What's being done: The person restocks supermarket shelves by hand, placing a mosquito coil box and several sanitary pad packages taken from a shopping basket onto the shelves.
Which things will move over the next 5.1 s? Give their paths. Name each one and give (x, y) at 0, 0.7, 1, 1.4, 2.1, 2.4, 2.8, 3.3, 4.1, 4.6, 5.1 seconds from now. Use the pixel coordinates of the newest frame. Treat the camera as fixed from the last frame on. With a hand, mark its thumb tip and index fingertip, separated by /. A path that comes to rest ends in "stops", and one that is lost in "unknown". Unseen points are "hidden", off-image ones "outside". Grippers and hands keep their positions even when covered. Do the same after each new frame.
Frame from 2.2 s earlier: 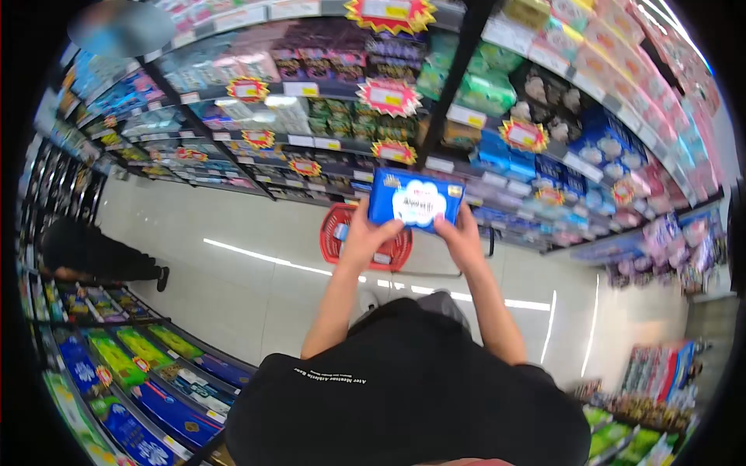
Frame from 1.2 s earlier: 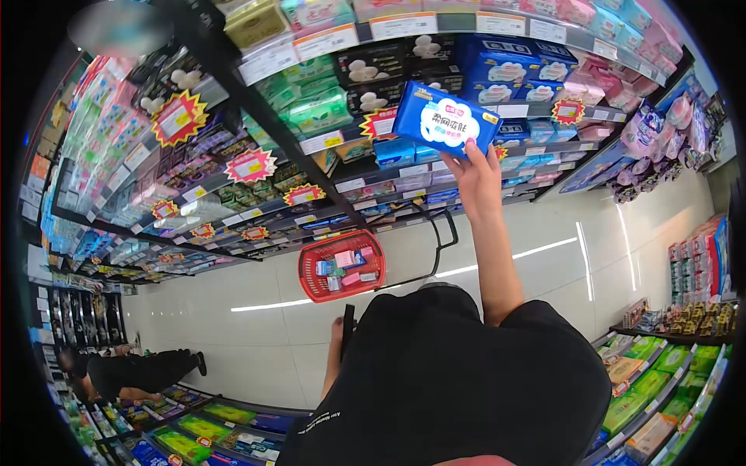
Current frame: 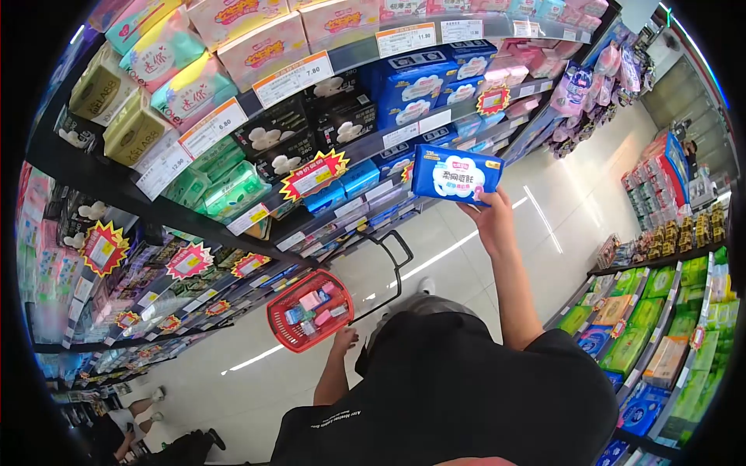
dark blue sanitary pad pack with white cloud: (457, 176) (499, 152) (512, 153) (493, 79) (498, 65) (485, 65) (500, 96) (441, 195) (425, 199) (444, 191) (517, 97)
left hand: (355, 328)/(355, 330) (404, 292)/(404, 295) (450, 221)/(448, 220) (489, 155)/(484, 143) (449, 103)/(458, 64) (431, 90)/(443, 65) (434, 86)/(446, 65) (435, 197)/(410, 188) (405, 210)/(389, 203) (431, 212)/(412, 182) (472, 98)/(471, 75)
right hand: (483, 191)/(477, 176) (521, 166)/(512, 149) (534, 164)/(522, 142) (515, 93)/(506, 73) (516, 75)/(509, 57) (500, 72)/(498, 58) (516, 113)/(509, 95) (460, 196)/(447, 180) (447, 188)/(439, 190) (458, 199)/(454, 155) (539, 100)/(532, 90)

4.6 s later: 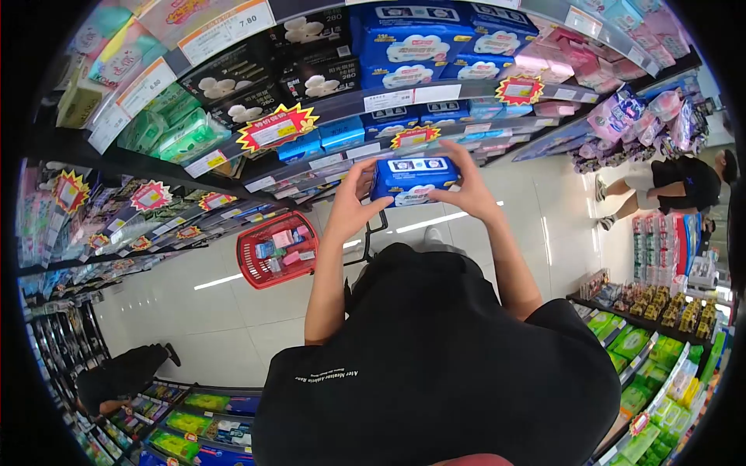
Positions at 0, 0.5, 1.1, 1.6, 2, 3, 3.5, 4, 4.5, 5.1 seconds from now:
dark blue sanitary pad pack with white cloud: (416, 181) (548, 97) (566, 119) (544, 149) (550, 122) (499, 137) (471, 134) (417, 172) (435, 91) (411, 179)
left hand: (393, 202)/(381, 160) (473, 80)/(478, 48) (469, 45)/outside (499, 36)/(496, 9) (506, 47)/(515, 16) (476, 157)/(449, 137) (432, 165)/(405, 132) (383, 206)/(369, 182) (381, 227)/(374, 200) (384, 220)/(353, 186)
right hand: (431, 194)/(444, 141) (573, 112)/(569, 96) (583, 115)/(573, 94) (557, 145)/(548, 125) (569, 122)/(556, 108) (522, 170)/(531, 108) (498, 154)/(513, 91) (462, 189)/(455, 126) (485, 125)/(498, 65) (464, 187)/(465, 129)

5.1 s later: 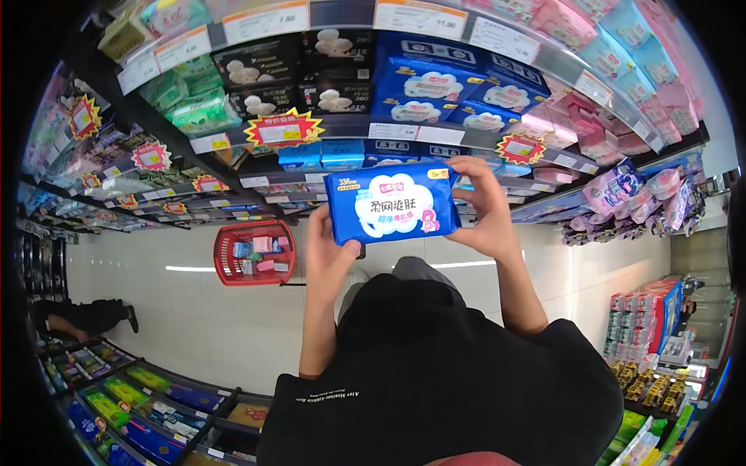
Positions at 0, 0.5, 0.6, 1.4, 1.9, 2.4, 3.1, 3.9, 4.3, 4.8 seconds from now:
dark blue sanitary pad pack with white cloud: (392, 204) (467, 104) (473, 85) (477, 75) (462, 63) (458, 52) hidden hidden hidden hidden
left hand: (357, 238)/(337, 199) (428, 141)/(393, 100) (436, 122)/(403, 86) (446, 82)/(423, 74) (432, 45)/(404, 54) (382, 222)/(369, 215) (376, 356)/(378, 359) (301, 358)/(304, 358) (264, 336)/(266, 338) (254, 312)/(255, 314)
right hand: (441, 223)/(453, 167) (503, 145)/(529, 91) (509, 125)/(533, 77) (518, 108)/(519, 86) (503, 74)/(506, 70) (488, 126)/(504, 134) (409, 261)/(411, 259) (341, 270)/(345, 265) (318, 272)/(323, 275) (284, 303)/(302, 296)

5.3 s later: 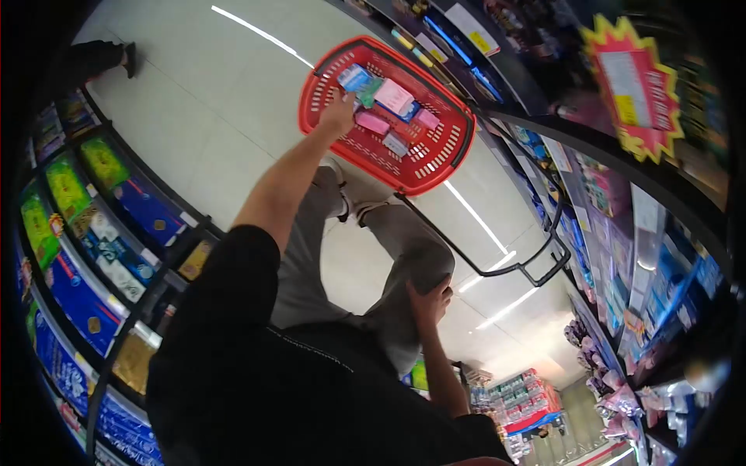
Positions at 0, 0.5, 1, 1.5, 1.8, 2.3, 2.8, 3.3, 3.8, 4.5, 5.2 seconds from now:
light blue sanitary pad pack: (354, 79) (367, 89) (392, 193) hidden hidden outside outside outside outside (584, 449) (677, 344)
left hand: (350, 117)/(353, 97) (355, 88)/(368, 73) (352, 220)/(361, 177) unknown
right hand: (408, 286)/(451, 277) (411, 270)/(452, 267) (391, 331)/(418, 312) unknown

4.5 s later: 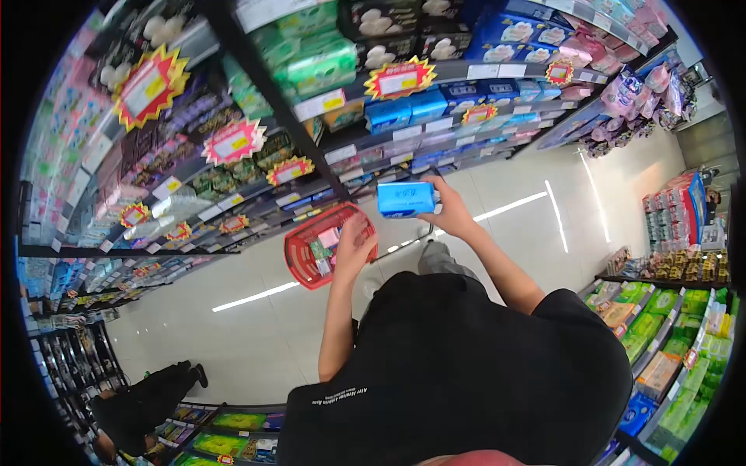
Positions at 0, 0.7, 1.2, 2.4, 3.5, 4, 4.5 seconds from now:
light blue sanitary pad pack: (407, 199) (434, 93) (457, 202) (423, 287) (443, 92) hidden hidden
left hand: (378, 236)/(361, 213) (404, 252)/(393, 252) (458, 196)/(448, 185) (425, 285)/(410, 283) unknown
right hand: (422, 215)/(424, 180) (442, 95)/(441, 76) (467, 204)/(458, 185) (434, 269)/(427, 274) (448, 91)/(438, 79) (433, 67)/(436, 52) (444, 98)/(454, 82)

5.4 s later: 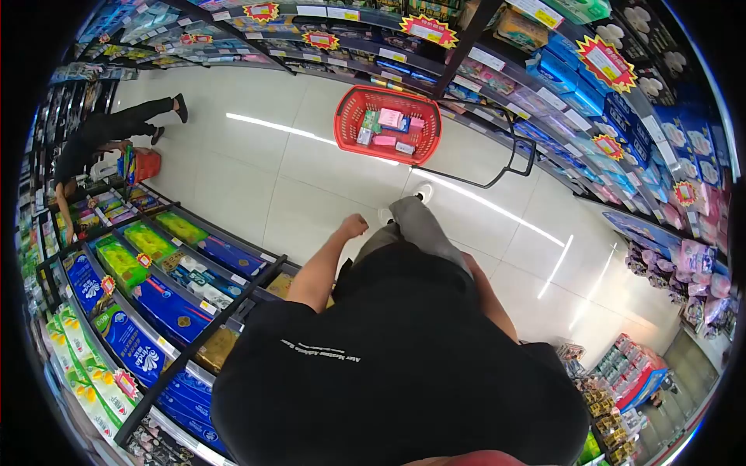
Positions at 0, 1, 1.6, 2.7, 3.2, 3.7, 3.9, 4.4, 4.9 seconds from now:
small white sanitary pad pack: (364, 136) (367, 132) (378, 129) (368, 215) (458, 191) (470, 233) (440, 248) (297, 210) (204, 134)
left hand: (366, 226)/(365, 229) (372, 138)/(369, 128) (377, 131)/(370, 124) (358, 217)/(372, 191) (434, 185)/(456, 193) (464, 233)/(459, 196) (431, 248)/(422, 217) (296, 226)/(284, 186) (190, 152)/(191, 127)
right hand: (449, 252)/(453, 249) (433, 182)/(453, 176) (433, 192)/(447, 190) (370, 221)/(388, 207) (473, 257)/(469, 243) (486, 260)/(485, 242) (444, 268)/(449, 227) (306, 220)/(303, 183) (211, 141)/(216, 112)

